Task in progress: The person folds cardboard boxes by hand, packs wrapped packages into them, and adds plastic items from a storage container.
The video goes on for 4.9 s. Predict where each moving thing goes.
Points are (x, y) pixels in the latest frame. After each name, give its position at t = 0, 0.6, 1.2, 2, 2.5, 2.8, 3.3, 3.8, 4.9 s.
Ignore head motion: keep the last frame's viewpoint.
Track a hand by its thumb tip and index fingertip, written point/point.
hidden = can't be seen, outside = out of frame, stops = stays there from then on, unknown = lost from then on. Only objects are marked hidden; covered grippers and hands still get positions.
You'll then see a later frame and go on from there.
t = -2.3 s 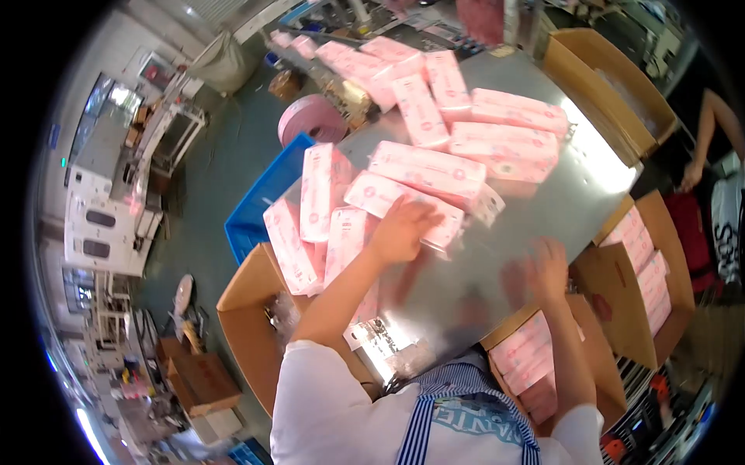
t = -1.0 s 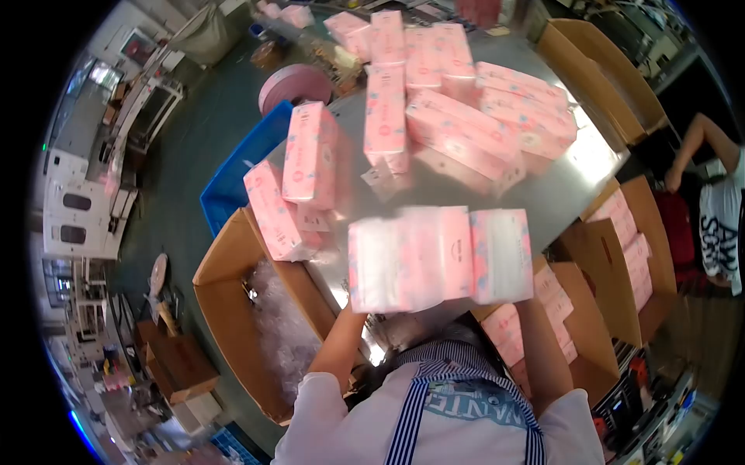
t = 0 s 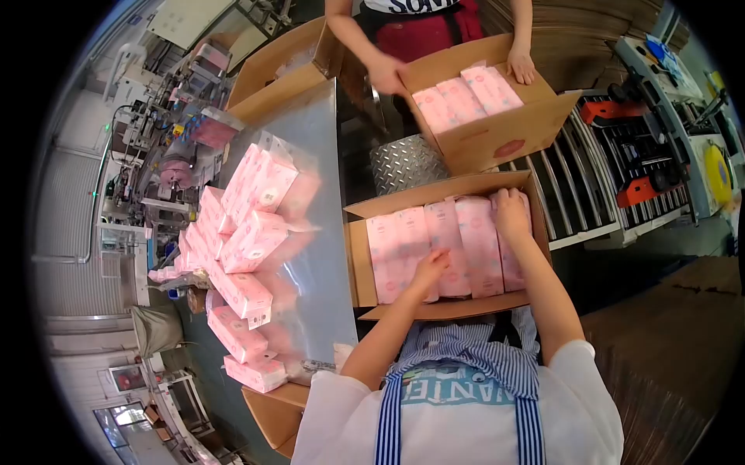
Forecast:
three pink tissue packs: (480, 246) (473, 241) (473, 241) (473, 241) (473, 241) (473, 241) (473, 241) (559, 178) hidden
brown cardboard carton: (448, 246) (448, 246) (448, 246) (448, 246) (448, 246) (448, 246) (451, 252) (528, 187) (562, 165)
four pink tissue packs: hidden (237, 329) (238, 337) (256, 329) (241, 341) (242, 342) (252, 336) stops
pink tissue pack: hidden hidden (191, 259) (191, 259) (213, 242) (255, 304) (280, 312) stops
left hand: (448, 257)/(447, 252) (264, 296)/(246, 297) (237, 334)/(216, 339) (231, 350)/(219, 342) (257, 333)/(242, 325) (256, 333)/(243, 325) (320, 278)/(312, 264) (421, 239)/(395, 235) (504, 190)/(488, 194)
right hand: (497, 213)/(503, 203) (450, 254)/(446, 240) (252, 252)/(232, 240) (260, 323)/(261, 315) (238, 260)/(237, 255) (283, 338)/(278, 338) (535, 231)/(547, 222) (601, 154)/(604, 147) (601, 146)/(606, 136)

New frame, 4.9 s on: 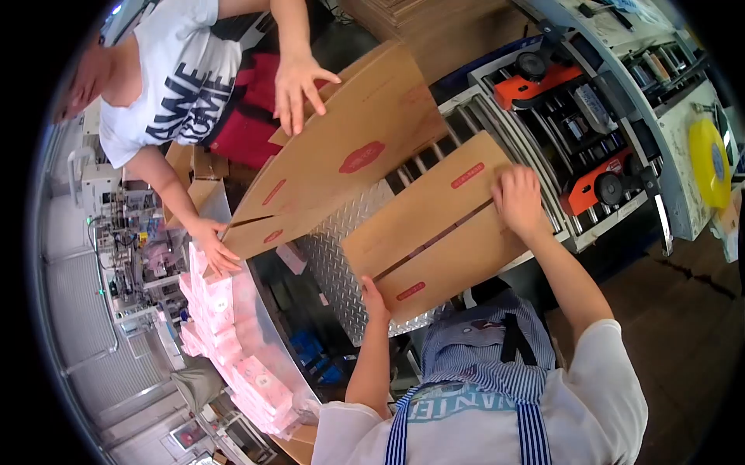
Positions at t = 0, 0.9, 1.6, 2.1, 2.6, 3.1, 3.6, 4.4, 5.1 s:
brown cardboard carton: (440, 230) (551, 143) (594, 152) (594, 152) hidden hidden hidden hidden hidden
brown cardboard carton: hidden hidden hidden hidden hidden hidden outside (319, 365) (367, 355)
left hand: (380, 274)/(373, 272) (488, 169)/(453, 159) (407, 323)/(407, 317) (405, 337)/(407, 333) (405, 345)/(406, 341) (426, 382)/(428, 365) (301, 422)/(290, 423) (285, 354)/(284, 349) (326, 338)/(325, 334)
right hand: (496, 186)/(502, 168) (513, 210)/(525, 179) (555, 230)/(556, 218) outside unknown

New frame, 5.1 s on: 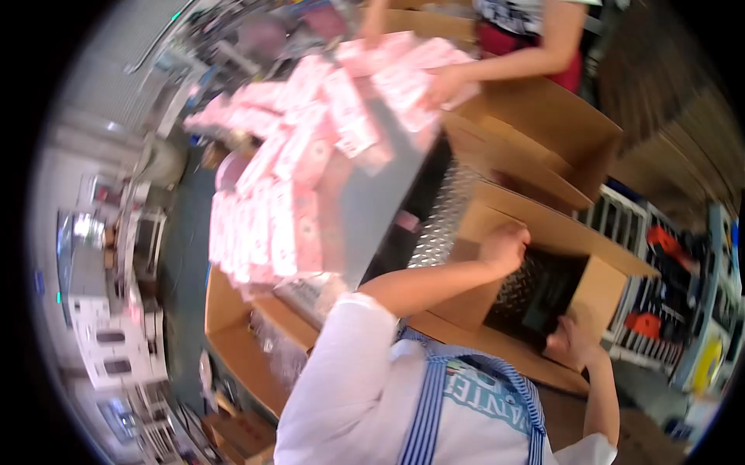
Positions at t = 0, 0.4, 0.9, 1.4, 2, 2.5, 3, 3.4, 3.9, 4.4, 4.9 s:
four pink tissue packs: (244, 232) (244, 232) (244, 232) (244, 232) (244, 232) (244, 232) (223, 232) hidden hidden hidden hidden
brown cardboard carton: (530, 291) (520, 273) (503, 264) (550, 294) (506, 267) (478, 261) (461, 227) stops
three pink tissue packs: hidden hidden hidden hidden hidden hidden (277, 230) (293, 252) (325, 247) (449, 251) (442, 261)
left hand: (516, 245)/(518, 241) (490, 271)/(489, 258) (445, 217)/(432, 189) (471, 232)/(471, 228) (430, 248)/(424, 240) (402, 243)/(399, 238) (250, 218)/(234, 225) (253, 251)/(259, 248) (254, 213)/(278, 221) (431, 235)/(422, 218) (418, 275)/(428, 255)
right hand: (556, 349)/(562, 325) (561, 300)/(563, 284) (606, 295)/(606, 292) (629, 325)/(616, 319) (584, 314)/(605, 295) (562, 313)/(569, 304) (428, 228)/(437, 211) (303, 231)/(313, 212) (368, 202)/(371, 219) (480, 245)/(478, 248) (458, 280)/(478, 273)

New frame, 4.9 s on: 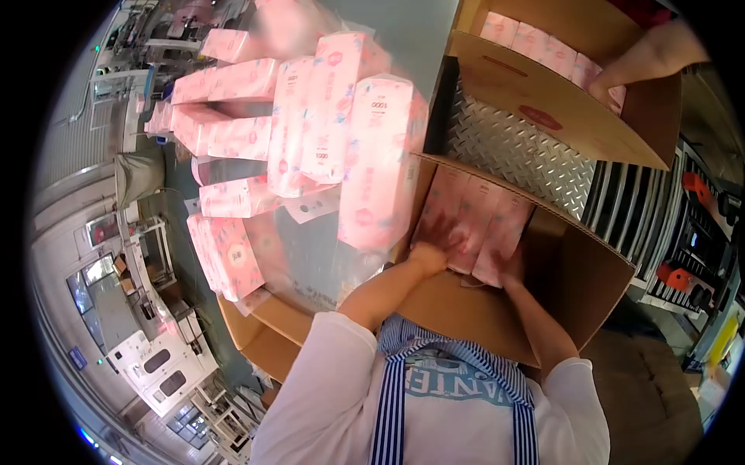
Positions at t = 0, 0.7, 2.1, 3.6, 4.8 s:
three pink tissue packs: (335, 128) (353, 127) (562, 258) (531, 238) (531, 238)
left hand: (449, 258)/(457, 231) (340, 119)/(318, 98) (539, 261)/(529, 241) (356, 338)/(358, 324) (348, 300)/(361, 272)
right hand: (494, 250)/(515, 236) (392, 199)/(413, 159) (569, 299)/(608, 276) (502, 236)/(499, 228) (422, 273)/(415, 251)

